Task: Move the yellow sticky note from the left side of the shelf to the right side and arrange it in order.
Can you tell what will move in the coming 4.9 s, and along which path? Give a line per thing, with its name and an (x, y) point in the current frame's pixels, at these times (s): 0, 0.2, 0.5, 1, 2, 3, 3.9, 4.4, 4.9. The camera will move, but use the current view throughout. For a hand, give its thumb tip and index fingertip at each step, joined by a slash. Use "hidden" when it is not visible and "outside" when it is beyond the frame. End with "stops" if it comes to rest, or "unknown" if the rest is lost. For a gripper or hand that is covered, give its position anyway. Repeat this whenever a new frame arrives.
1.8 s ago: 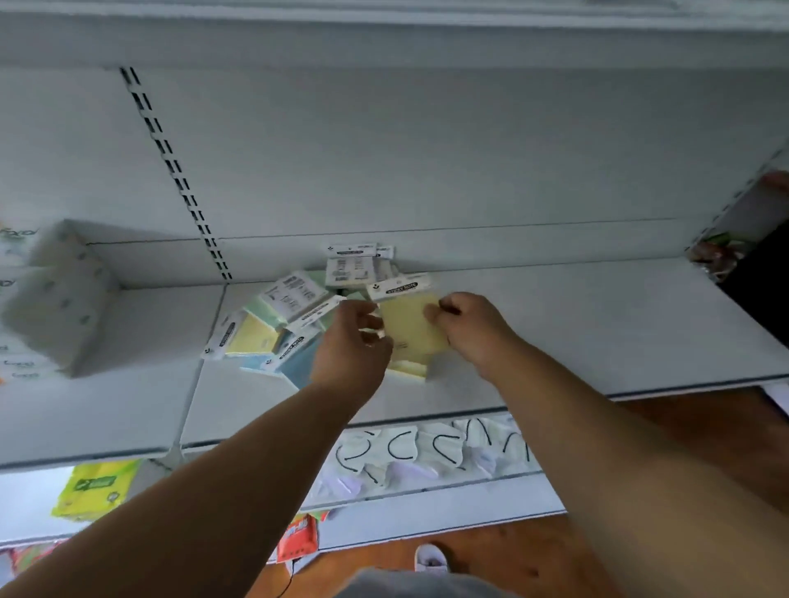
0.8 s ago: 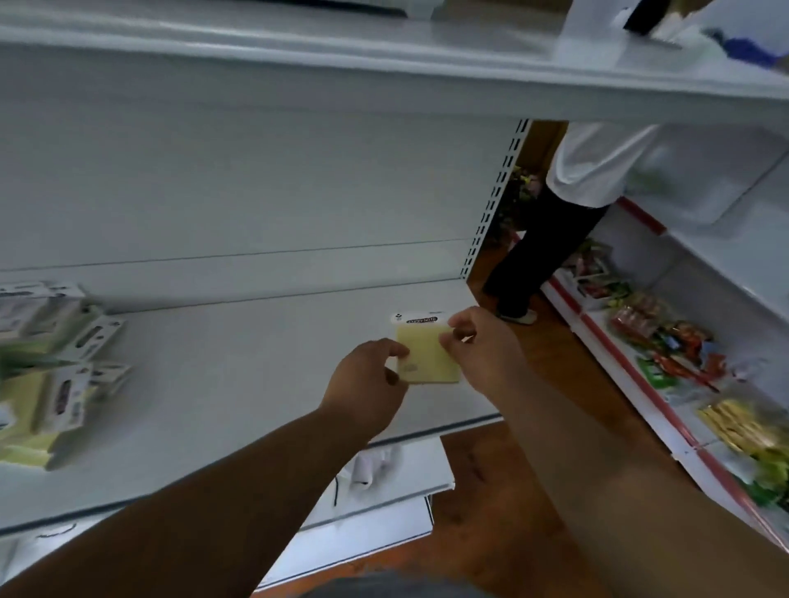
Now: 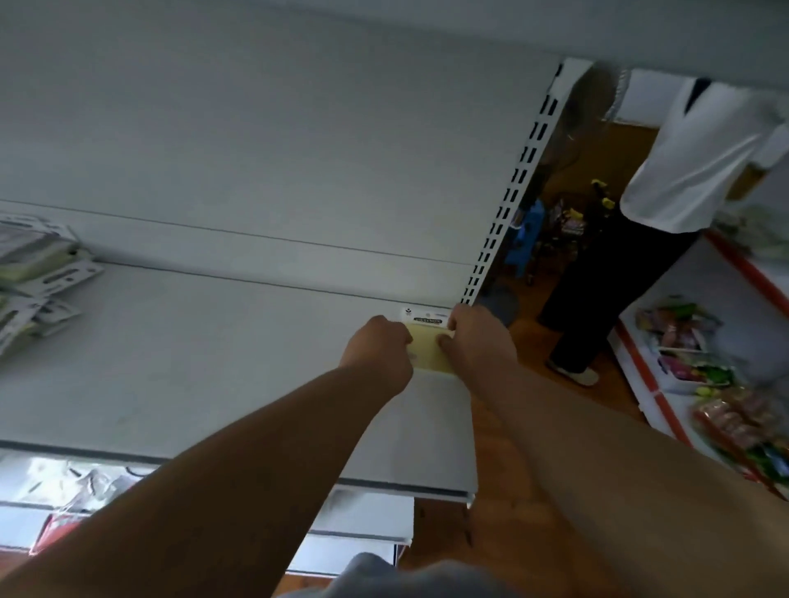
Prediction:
yellow sticky note pack: outside outside outside outside (61, 349) (430, 338) stops
left hand: (406, 352)/(408, 333) (390, 374)/(389, 347) (251, 392)/(261, 369) outside (8, 367)/(17, 350) (407, 360)/(404, 341) (181, 380)/(188, 355) outside outside
right hand: (443, 330)/(451, 324) (407, 337)/(418, 334) (291, 337)/(301, 343) outside (54, 325)/(19, 303) (449, 324)/(446, 325) (197, 326)/(208, 329) outside/(23, 310) (25, 332)/(22, 322)

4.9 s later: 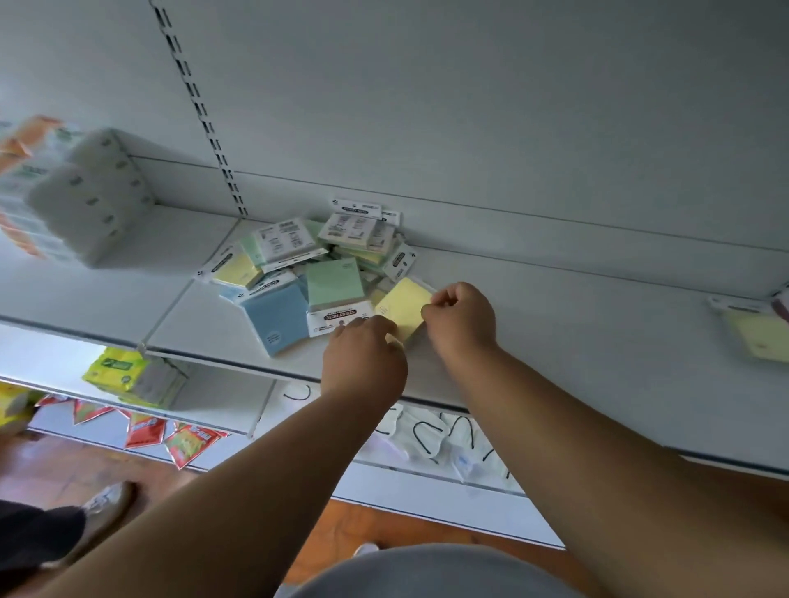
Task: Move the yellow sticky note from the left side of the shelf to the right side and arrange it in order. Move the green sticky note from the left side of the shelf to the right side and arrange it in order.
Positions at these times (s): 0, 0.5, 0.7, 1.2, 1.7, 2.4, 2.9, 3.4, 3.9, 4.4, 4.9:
yellow sticky note pack: (403, 308) (665, 334) (754, 332) (764, 328) (762, 328) (762, 328) (762, 328) hidden hidden hidden hidden
yellow sticky note pack: (368, 322) (368, 322) (368, 322) (368, 322) (368, 322) (387, 314) (496, 309) (755, 322) (757, 326) (765, 326) (765, 326)
left hand: (386, 341)/(389, 320) (649, 361)/(641, 327) (736, 353)/(728, 317) (759, 345)/(757, 330) (610, 327)/(606, 314) (374, 348)/(387, 328) (477, 328)/(479, 293) (742, 348)/(755, 328) (764, 336)/(762, 326) (640, 334)/(637, 322) (335, 320)/(327, 296)
right hand: (432, 311)/(432, 303) (687, 323)/(696, 309) (778, 319)/(788, 308) outside (627, 301)/(629, 299) (401, 307)/(406, 311) (505, 295)/(518, 287) (780, 300)/outside outside (665, 294)/(674, 291) (373, 295)/(381, 287)

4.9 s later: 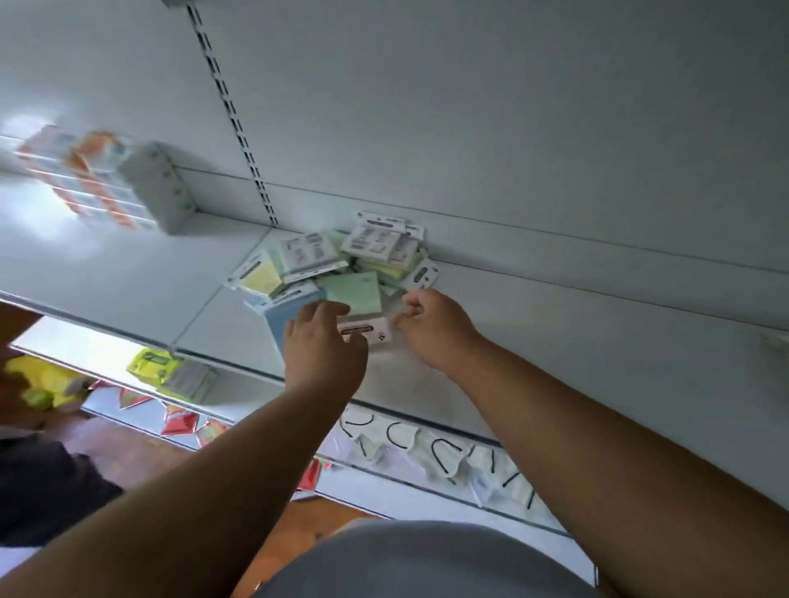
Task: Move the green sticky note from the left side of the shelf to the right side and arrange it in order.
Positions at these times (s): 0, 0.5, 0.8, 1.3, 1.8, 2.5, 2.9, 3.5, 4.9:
green sticky note pack: (353, 297) (406, 332) (532, 327) (702, 331) (683, 338) (693, 342) (693, 342) (693, 342) hidden
green sticky note pack: (371, 242) (371, 242) (371, 242) (371, 242) (371, 242) (371, 242) (373, 244) (545, 312) (696, 327)
left hand: (353, 335)/(347, 310) (378, 323)/(389, 276) (499, 336)/(497, 324) (686, 347)/(681, 329) (651, 348)/(645, 326) (381, 282)/(377, 258) (362, 282)/(366, 269) (517, 322)/(524, 324) (499, 303)/(500, 296)
right hand: (393, 312)/(402, 303) (412, 344)/(412, 328) (554, 336)/(559, 334) (727, 325)/(727, 321) (689, 328)/(697, 309) (403, 271)/(404, 244) (386, 255)/(388, 240) (571, 296)/(586, 295) (536, 292)/(540, 294)

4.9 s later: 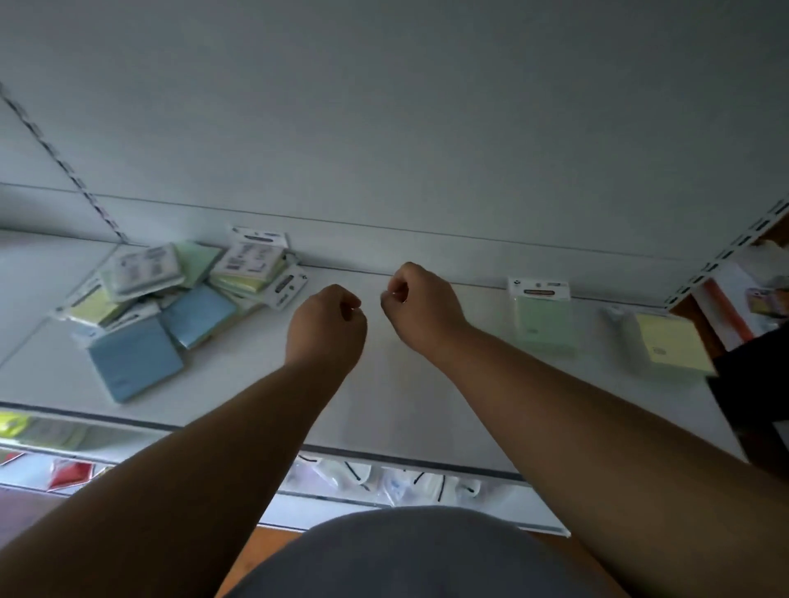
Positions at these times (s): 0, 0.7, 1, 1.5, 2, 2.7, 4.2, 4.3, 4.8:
green sticky note pack: (250, 259) (255, 256) (302, 271) (506, 327) (540, 316) stops
yellow sticky note pack: (240, 282) (240, 282) (240, 282) (240, 282) (240, 282) (240, 282) (653, 436) (681, 445) (680, 448)
left hand: (351, 307)/(355, 299) (215, 292)/(224, 294) (284, 290)/(292, 290) (482, 335)/(476, 304) (532, 323)/(509, 301) (287, 296)/(280, 273) (641, 464)/(630, 452) (677, 472)/(664, 458) (686, 467)/(665, 447)
right hand: (386, 293)/(392, 293) (252, 273)/(256, 259) (294, 292)/(304, 295) (521, 314)/(535, 305) (565, 309)/(582, 295) (310, 286)/(319, 282) (665, 408)/(691, 409) (693, 418)/(717, 420) (690, 414)/(712, 405)

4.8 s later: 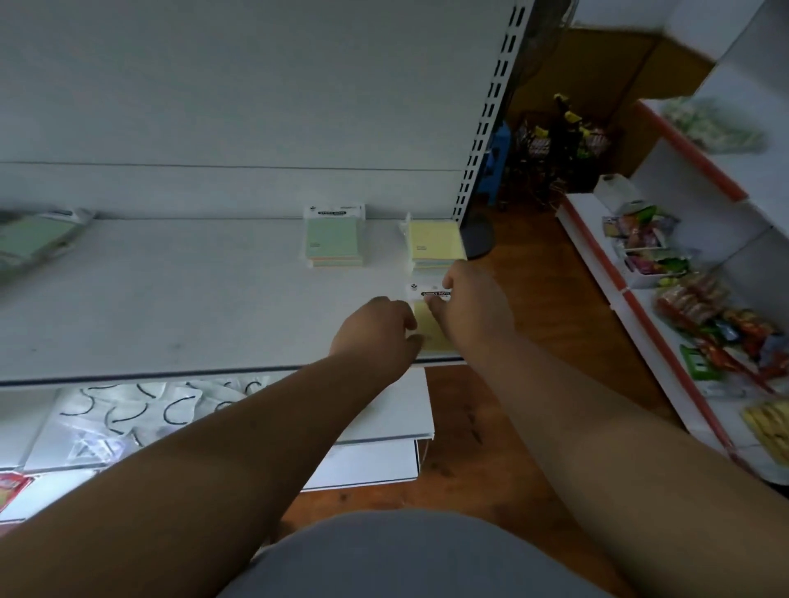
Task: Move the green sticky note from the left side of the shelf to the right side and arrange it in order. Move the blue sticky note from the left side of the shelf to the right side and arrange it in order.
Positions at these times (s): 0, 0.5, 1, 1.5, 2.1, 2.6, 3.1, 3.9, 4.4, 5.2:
blue sticky note pack: outside outside outside outside outside (173, 245) (194, 249) stops
green sticky note pack: (31, 235) (31, 235) (31, 235) (31, 235) (31, 235) (31, 235) (31, 235) (84, 228) (264, 223) (335, 232)
left hand: (421, 331)/(414, 320) (211, 308)/(214, 298) outside outside outside (142, 256)/(137, 236) (166, 253)/(150, 239) (36, 256)/(38, 239) (216, 245)/(230, 227) (291, 250)/(296, 231)
right hand: (428, 290)/(446, 280) (223, 276)/(235, 274) outside outside/(2, 277) outside (185, 223)/(191, 235) (204, 228)/(220, 202) (95, 225)/(89, 227) (279, 221)/(285, 224) (353, 214)/(368, 214)

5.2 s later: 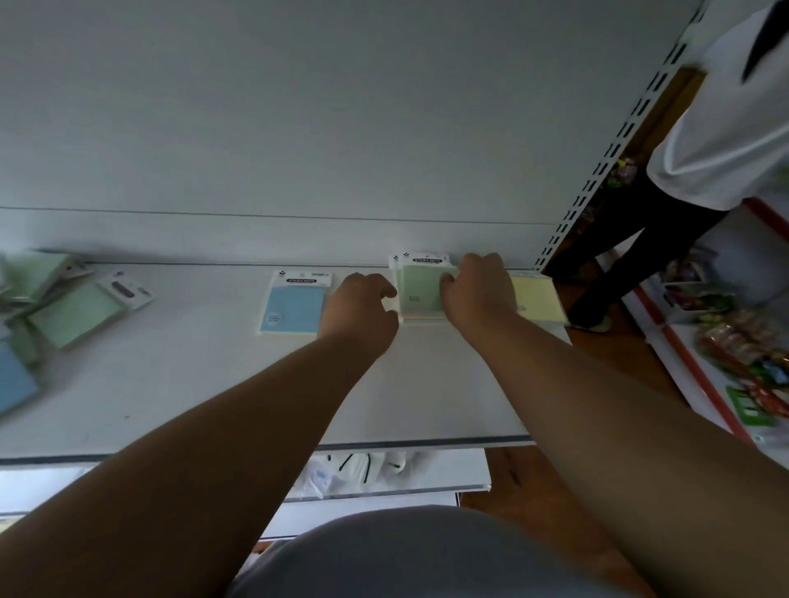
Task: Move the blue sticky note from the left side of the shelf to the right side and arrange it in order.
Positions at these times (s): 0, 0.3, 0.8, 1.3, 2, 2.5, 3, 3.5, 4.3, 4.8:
green sticky note pack: (79, 313) (79, 313) (86, 308) (106, 294) (426, 276) (428, 281) stops
yellow sticky note pack: outside outside outside outside outside outside outside outside (215, 321) (519, 380)
left hand: (389, 309)/(392, 288) (278, 327)/(283, 307) (32, 353)/(47, 322) (54, 331)/(57, 296) (394, 291)/(396, 274) (360, 311)/(359, 295) (31, 338)/(33, 320) outside (175, 328)/(178, 316) (494, 394)/(488, 388)
right hand: (451, 271)/(462, 269) (310, 279)/(321, 275) (97, 319)/(138, 301) (108, 289)/(113, 286) (433, 250)/(445, 269) (375, 268)/(389, 278) (58, 316)/(81, 320) outside (221, 303)/(237, 304) (534, 354)/(547, 346)

